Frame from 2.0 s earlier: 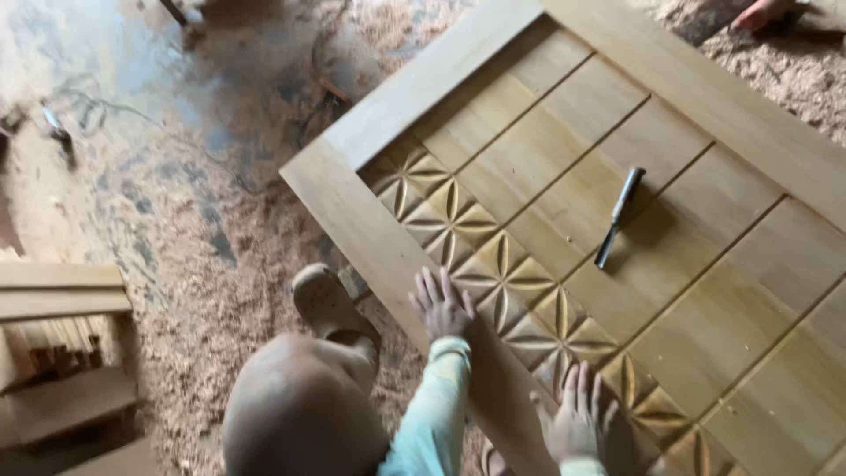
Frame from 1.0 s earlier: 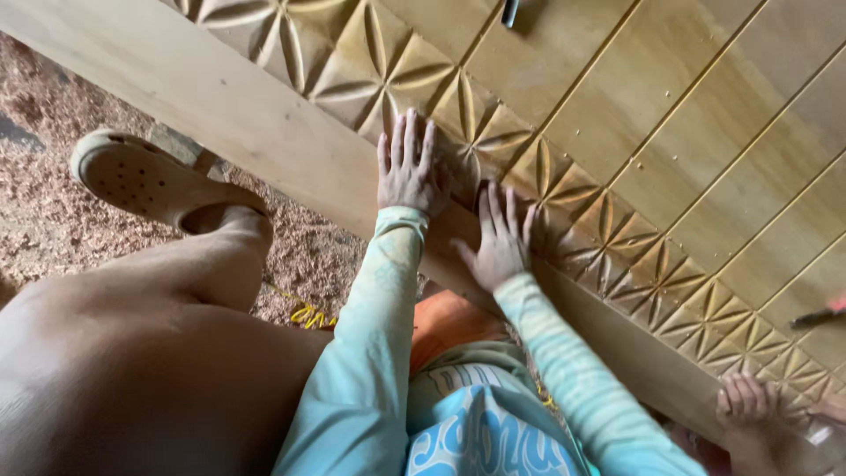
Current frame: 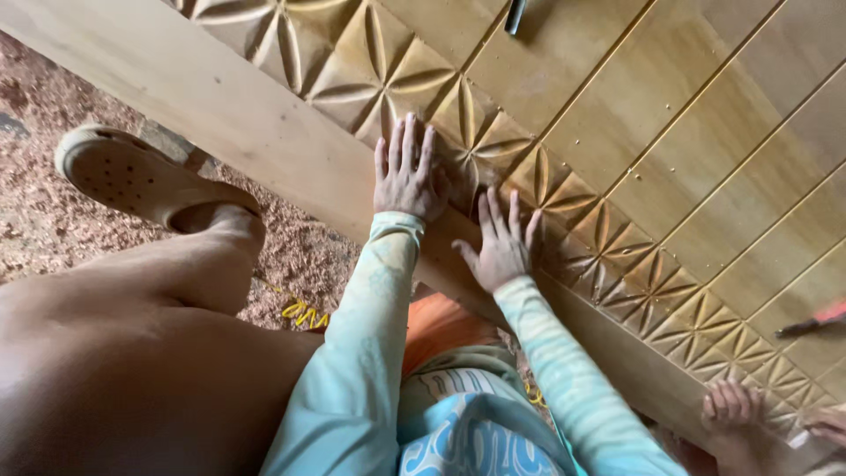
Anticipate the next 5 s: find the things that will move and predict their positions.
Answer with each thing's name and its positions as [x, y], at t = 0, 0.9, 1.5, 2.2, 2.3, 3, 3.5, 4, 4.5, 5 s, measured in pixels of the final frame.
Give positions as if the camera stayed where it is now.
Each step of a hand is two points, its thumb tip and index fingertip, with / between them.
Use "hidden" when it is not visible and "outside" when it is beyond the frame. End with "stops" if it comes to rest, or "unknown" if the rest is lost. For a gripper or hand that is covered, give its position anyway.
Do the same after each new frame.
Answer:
left hand: [440, 169]/[429, 122] [428, 169]/[429, 127] [429, 175]/[429, 132] [425, 176]/[428, 132] [426, 175]/[428, 131] [421, 184]/[418, 129] [418, 165]/[406, 114] [420, 166]/[412, 115] [421, 155]/[412, 103] [425, 167]/[427, 118]
right hand: [453, 237]/[486, 186] [472, 214]/[486, 183] [495, 217]/[489, 195] [473, 224]/[476, 175] [478, 233]/[484, 182] [475, 222]/[476, 175] [460, 209]/[464, 157] [474, 210]/[473, 159] [481, 205]/[487, 150] [472, 221]/[488, 165]

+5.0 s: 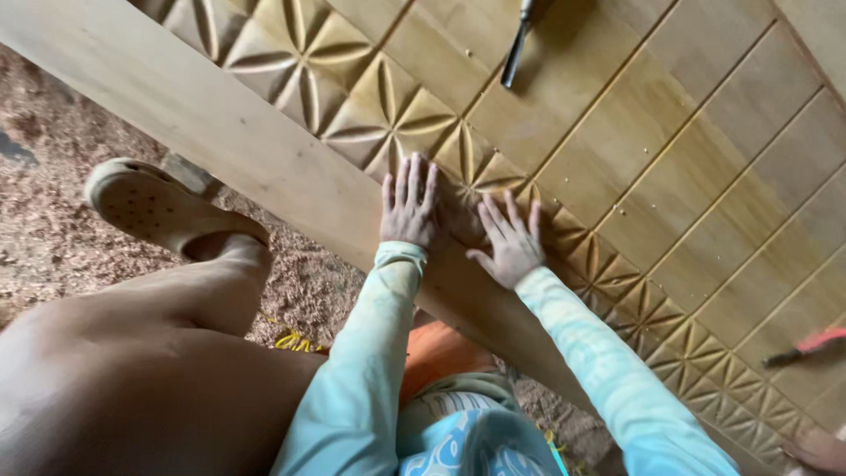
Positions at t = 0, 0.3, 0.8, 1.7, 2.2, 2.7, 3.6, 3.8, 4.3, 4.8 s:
small reddish-brown folded sandpaper: hidden hidden hidden hidden hidden hidden [487, 223] [515, 233] [485, 232] [482, 220]
right hand: [470, 255]/[485, 205] [472, 265]/[486, 215] [453, 265]/[479, 217] [454, 264]/[486, 219] [446, 259]/[487, 216] [445, 254]/[488, 211] [483, 229]/[499, 226] [495, 229]/[501, 241] [480, 232]/[489, 234] [474, 218]/[483, 221]

